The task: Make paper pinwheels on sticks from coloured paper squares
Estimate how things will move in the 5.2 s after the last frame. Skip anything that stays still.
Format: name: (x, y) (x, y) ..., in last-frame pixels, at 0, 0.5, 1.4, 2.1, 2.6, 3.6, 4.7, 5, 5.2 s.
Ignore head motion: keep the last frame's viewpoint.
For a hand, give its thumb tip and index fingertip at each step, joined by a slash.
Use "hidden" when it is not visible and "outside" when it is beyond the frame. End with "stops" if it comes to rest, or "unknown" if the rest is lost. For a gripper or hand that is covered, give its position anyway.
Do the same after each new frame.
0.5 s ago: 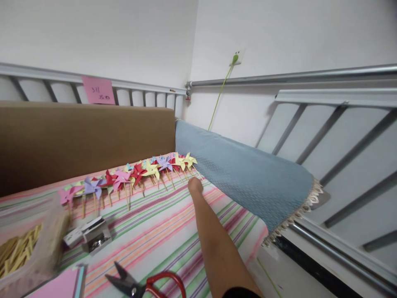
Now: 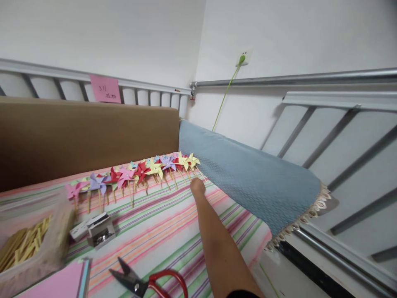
right hand: (190, 181)/(193, 180) (156, 203)/(158, 200) outside outside outside outside outside stops

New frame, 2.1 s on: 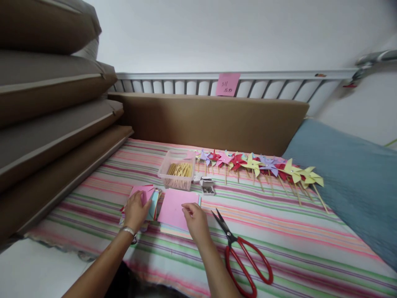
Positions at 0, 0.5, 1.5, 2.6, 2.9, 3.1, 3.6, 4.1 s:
pink paper square with diagonal cuts: (142, 195) (144, 194) (132, 193) (141, 198) (138, 197) (138, 197) (138, 199) (124, 187)
left hand: (148, 199)/(143, 191) (154, 193)/(146, 191) (135, 193)/(137, 200) (148, 200)/(146, 199) (146, 197)/(144, 198) (144, 196)/(142, 194) (142, 196)/(140, 195) (123, 183)/(122, 186)
right hand: (185, 208)/(181, 206) (185, 209)/(181, 207) (194, 212)/(191, 209) (202, 223)/(198, 220) (201, 223)/(197, 220) (201, 222)/(197, 220) stops

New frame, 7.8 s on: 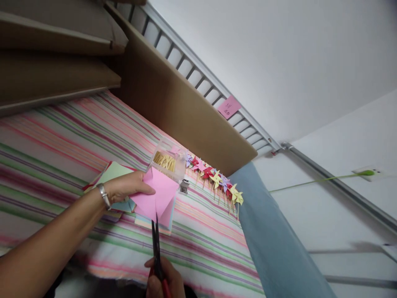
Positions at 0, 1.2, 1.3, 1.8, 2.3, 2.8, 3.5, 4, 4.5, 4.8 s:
pink paper square with diagonal cuts: (156, 194) (155, 196) (155, 196) (155, 197) (156, 201) (160, 220) (165, 173) (156, 170) stops
red-handled scissors: hidden hidden hidden (157, 256) (187, 270) (189, 219) (191, 195) (181, 206) (173, 207) (173, 207)
left hand: (158, 194)/(159, 191) (156, 196)/(158, 194) (156, 196)/(158, 194) (155, 197)/(158, 194) (157, 203)/(160, 201) (162, 218)/(165, 219) (166, 174)/(166, 174) (157, 171)/(157, 168) stops

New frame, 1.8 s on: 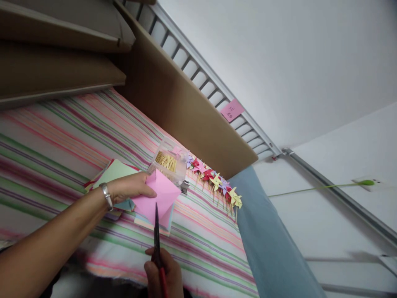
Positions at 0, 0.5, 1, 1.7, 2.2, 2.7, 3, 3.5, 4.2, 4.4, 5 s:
pink paper square with diagonal cuts: (157, 197) (158, 201) (161, 221) (167, 174) (159, 170) (157, 167) (158, 169) (159, 169) (159, 172) (169, 196) (180, 193)
red-handled scissors: (159, 257) (188, 270) (190, 222) (184, 201) (171, 213) (165, 214) (165, 214) (164, 214) (195, 209) (203, 204) (200, 205)
left hand: (158, 197)/(160, 195) (159, 204)/(162, 201) (163, 219)/(166, 220) (168, 175)/(168, 175) (160, 171)/(159, 168) (160, 170)/(159, 169) (161, 170)/(160, 170) (161, 170)/(159, 170) (160, 173)/(160, 173) (168, 196)/(170, 197) (183, 192)/(184, 192)
right hand: (147, 261)/(147, 253) (178, 268)/(186, 249) (178, 225)/(181, 209) (174, 197)/(177, 189) (164, 216)/(160, 212) (157, 218)/(153, 215) (156, 218)/(152, 214) (155, 218)/(153, 214) (185, 211)/(183, 202) (195, 204)/(196, 195) (192, 201)/(195, 195)

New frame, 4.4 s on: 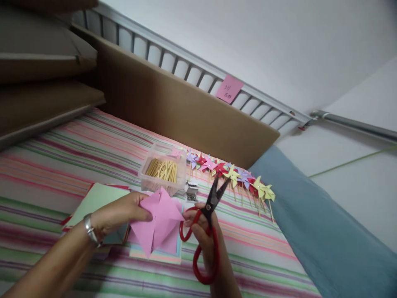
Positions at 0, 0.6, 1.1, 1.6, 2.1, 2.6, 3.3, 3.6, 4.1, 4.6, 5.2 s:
pink paper square with diagonal cuts: (156, 219) (174, 209) (143, 186) (134, 186) (137, 187) (137, 188) (129, 182) (154, 212) (173, 224) (164, 201) (137, 183)
red-handled scissors: (207, 220) (206, 220) (182, 233) (165, 241) (164, 242) (162, 242) (173, 248) (206, 224) (201, 224) (194, 223) (166, 240)
left hand: (154, 219)/(158, 219) (175, 209)/(178, 207) (149, 185)/(149, 186) (139, 185)/(140, 185) (141, 186)/(142, 185) (140, 187)/(141, 185) (136, 181)/(136, 181) (154, 212)/(159, 209) (173, 218)/(171, 223) (169, 200)/(169, 197) (142, 182)/(142, 181)
right hand: (193, 223)/(197, 208) (192, 216)/(198, 206) (169, 235)/(168, 215) (150, 251)/(150, 240) (150, 253)/(149, 241) (149, 251)/(148, 242) (168, 256)/(163, 243) (192, 231)/(193, 211) (188, 224)/(190, 208) (180, 220)/(184, 206) (153, 247)/(151, 239)

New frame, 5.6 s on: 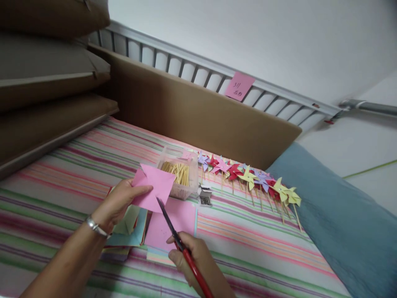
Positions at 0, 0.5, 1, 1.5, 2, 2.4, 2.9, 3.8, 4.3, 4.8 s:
pink paper square with diagonal cuts: (153, 188) (155, 190) (155, 191) (155, 190) (154, 190) (151, 188) (173, 221) (174, 200) (149, 188) (151, 191)
red-handled scissors: (181, 246) (181, 246) (181, 246) (181, 246) (180, 246) (181, 249) (218, 230) (207, 229) (180, 243) (179, 246)
left hand: (158, 187)/(156, 186) (158, 189)/(158, 187) (158, 190)/(159, 187) (158, 190)/(159, 187) (158, 190)/(158, 188) (156, 188)/(155, 186) (175, 218)/(176, 216) (181, 200)/(181, 194) (155, 188)/(155, 185) (157, 192)/(156, 189)
right hand: (168, 252)/(166, 246) (168, 253)/(165, 246) (167, 253)/(166, 246) (168, 251)/(166, 247) (166, 253)/(166, 250) (168, 257)/(168, 249) (202, 230)/(203, 214) (192, 226)/(195, 212) (169, 250)/(165, 242) (167, 254)/(163, 245)

